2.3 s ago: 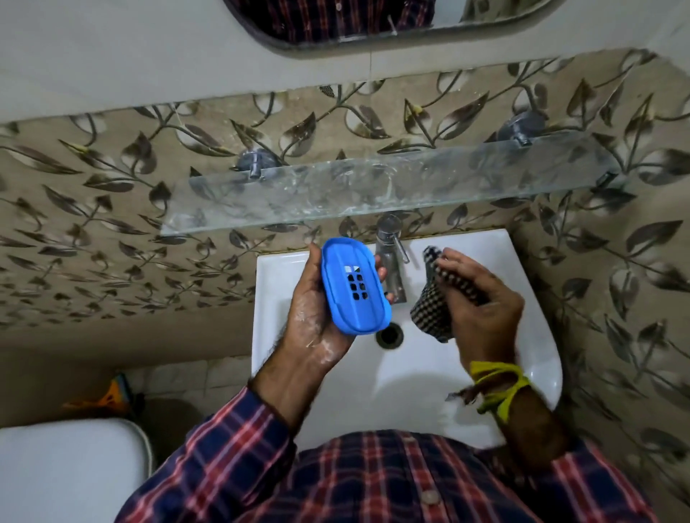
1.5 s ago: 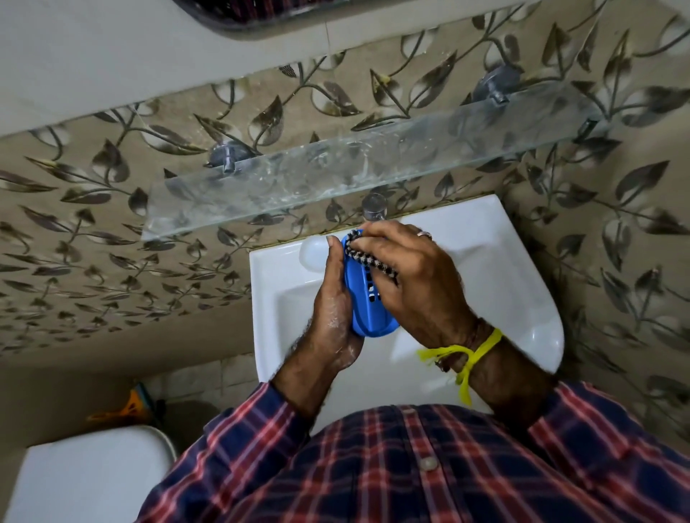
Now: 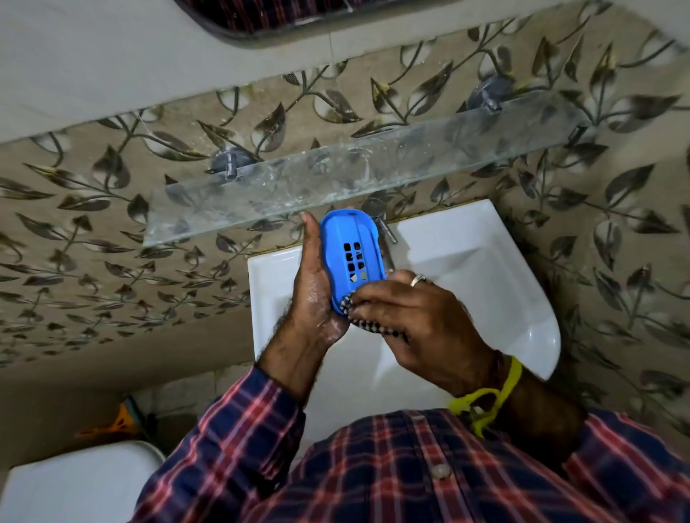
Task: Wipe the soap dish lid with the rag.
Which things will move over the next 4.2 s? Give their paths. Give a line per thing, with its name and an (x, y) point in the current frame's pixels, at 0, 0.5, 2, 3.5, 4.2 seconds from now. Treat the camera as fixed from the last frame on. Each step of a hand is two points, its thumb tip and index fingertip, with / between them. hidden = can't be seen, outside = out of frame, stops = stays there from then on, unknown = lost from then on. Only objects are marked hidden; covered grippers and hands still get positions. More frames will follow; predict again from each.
blue perforated soap dish lid: (354, 259) (358, 269) (361, 286) (352, 274) (349, 273)
black and white checkered rag: (367, 319) (380, 282) (383, 251) (379, 317) (374, 281)
left hand: (312, 216)/(381, 241) (320, 222)/(380, 240) (330, 237)/(370, 243) (325, 223)/(353, 234) (310, 243)/(365, 245)
right hand: (381, 314)/(356, 309) (395, 279)/(373, 269) (379, 252)/(370, 235) (381, 316)/(359, 317) (365, 273)/(365, 258)

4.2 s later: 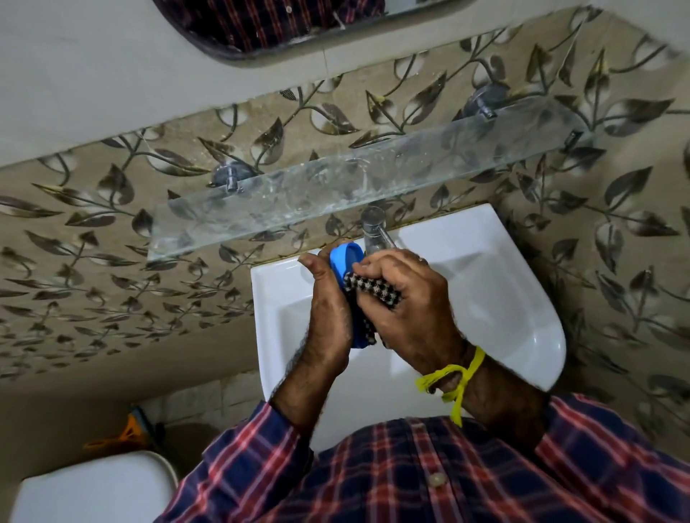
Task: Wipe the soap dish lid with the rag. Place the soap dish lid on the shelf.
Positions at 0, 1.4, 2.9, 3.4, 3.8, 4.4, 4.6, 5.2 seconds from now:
blue perforated soap dish lid: (349, 283) (341, 302) (342, 279) (358, 278) (342, 267) (314, 259) (312, 249) (347, 179)
black and white checkered rag: (373, 291) (345, 281) (397, 278) (394, 249) (391, 297) (404, 306) (403, 311) (395, 292)
left hand: (309, 255)/(365, 254) (353, 298)/(357, 296) (353, 279)/(343, 276) (369, 265)/(354, 279) (345, 256)/(335, 241) (294, 253)/(307, 239) (281, 248)/(308, 223) (367, 207)/(321, 152)
right hand: (364, 283)/(364, 268) (365, 279)/(340, 268) (389, 253)/(381, 231) (389, 242)/(369, 216) (371, 254)/(373, 250) (389, 275)/(390, 268) (396, 283)/(393, 276) (394, 262)/(392, 256)

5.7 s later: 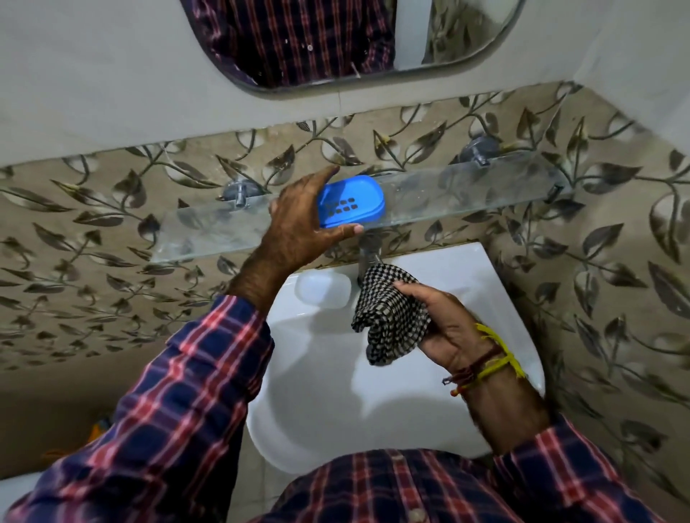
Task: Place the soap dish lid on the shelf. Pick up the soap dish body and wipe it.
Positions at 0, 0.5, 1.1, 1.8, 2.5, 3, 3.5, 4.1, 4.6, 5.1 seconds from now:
white soap dish body with blue print: (323, 287) (323, 287) (331, 299) (366, 324) (357, 318) (375, 308) (373, 289) (375, 301) (362, 301) (367, 301)
black and white checkered rag: (389, 313) (409, 327) (412, 335) (397, 332) (389, 335) (404, 314) (401, 347) (410, 350) (398, 348) (395, 356)
left hand: (361, 229)/(330, 168) (322, 275)/(295, 263) (300, 293)/(298, 294) (363, 307)/(353, 286) (351, 276)/(369, 271) (372, 267)/(388, 267) (367, 251)/(385, 256) (364, 268)/(366, 248) (351, 269)/(373, 254) (351, 271)/(379, 281)
right hand: (393, 288)/(383, 288) (411, 303)/(402, 305) (413, 310)/(407, 314) (379, 315)/(382, 303) (367, 305)/(356, 296) (381, 284)/(376, 281) (371, 318)/(368, 318) (380, 317)/(384, 319) (364, 322)/(367, 315) (368, 320)/(371, 320)

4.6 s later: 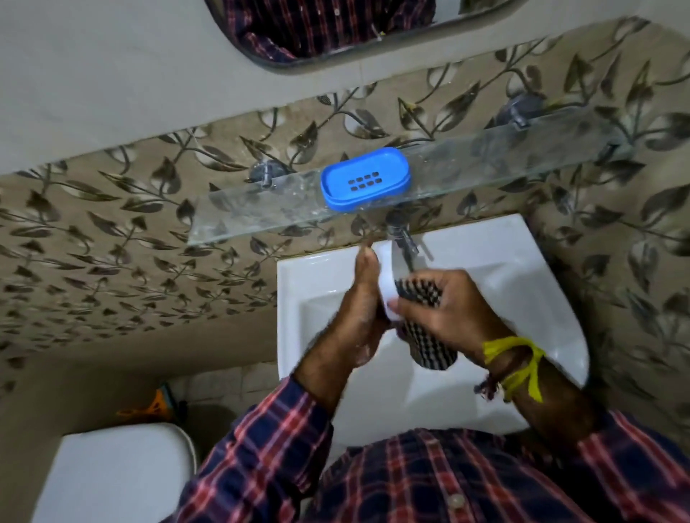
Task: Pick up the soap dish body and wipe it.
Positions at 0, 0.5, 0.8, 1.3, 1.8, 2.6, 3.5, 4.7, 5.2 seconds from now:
white soap dish body with blue print: (388, 278) (393, 278) (397, 290) (397, 281) (404, 295) (392, 276) (376, 289) (380, 279) (392, 278)
black and white checkered rag: (425, 326) (422, 333) (426, 320) (426, 330) (432, 322) (412, 334) (451, 302) (384, 303) (395, 312)
left hand: (376, 246)/(399, 230) (375, 248)/(406, 258) (381, 264)/(406, 256) (386, 246)/(410, 247) (387, 283)/(405, 257) (363, 249)/(413, 266) (344, 251)/(383, 254) (352, 254)/(404, 260) (357, 243)/(407, 257)
right hand: (390, 299)/(393, 293) (393, 297)/(397, 297) (398, 278)/(409, 290) (396, 291)/(404, 304) (406, 278)/(399, 281) (388, 295)/(393, 305) (425, 269)/(431, 252) (384, 309)/(373, 302) (405, 316)/(382, 311)

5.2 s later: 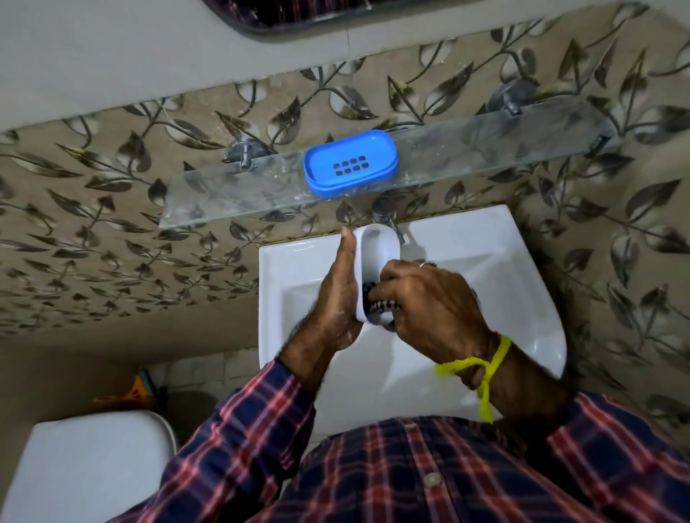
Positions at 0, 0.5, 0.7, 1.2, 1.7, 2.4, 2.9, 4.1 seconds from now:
white soap dish body with blue print: (376, 267) (368, 259) (373, 278) (367, 284) (363, 296) (348, 310) (338, 319) (334, 299)
black and white checkered rag: (378, 303) (372, 294) (379, 254) (375, 286) (428, 261) (366, 291) (365, 299) (370, 278)
left hand: (340, 231)/(392, 246) (334, 222)/(384, 234) (342, 235)/(392, 237) (334, 241)/(392, 243) (368, 266)/(365, 258) (349, 302)/(338, 296) (330, 305)/(328, 293) (313, 297)/(322, 271)
right hand: (389, 307)/(365, 302) (388, 298)/(372, 295) (376, 268)/(373, 255) (375, 288)/(365, 280) (415, 248)/(412, 225) (365, 299)/(351, 277) (355, 295)/(346, 274) (366, 278)/(359, 258)

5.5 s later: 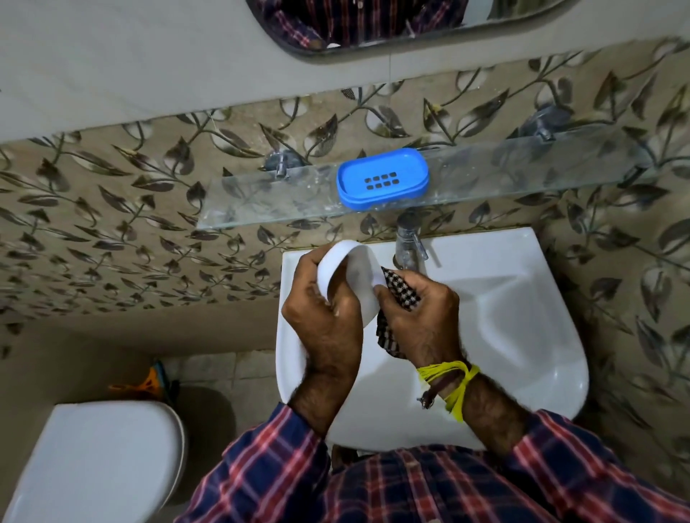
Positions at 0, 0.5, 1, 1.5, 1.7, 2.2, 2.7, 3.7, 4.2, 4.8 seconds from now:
white soap dish body with blue print: (353, 278) (368, 272) (350, 268) (371, 317) (363, 323) (343, 304) (340, 301) (343, 309) (347, 315) (336, 302)
black and white checkered rag: (396, 307) (415, 299) (396, 289) (375, 282) (358, 290) (351, 323) (355, 325) (359, 299) (363, 301) (345, 339)
left hand: (335, 265)/(332, 250) (392, 283)/(337, 273) (320, 253)/(348, 271) (352, 288)/(389, 283) (344, 279)/(381, 277) (310, 270)/(353, 260) (306, 268)/(364, 281) (308, 276)/(361, 277) (313, 276)/(357, 276) (293, 267)/(363, 284)
right hand: (379, 283)/(383, 274) (408, 265)/(415, 272) (400, 288)/(396, 263) (390, 292)/(362, 259) (382, 304)/(349, 269) (382, 328)/(347, 303) (383, 324)/(344, 304) (378, 315)/(350, 278) (381, 319)/(354, 277) (373, 340)/(332, 315)

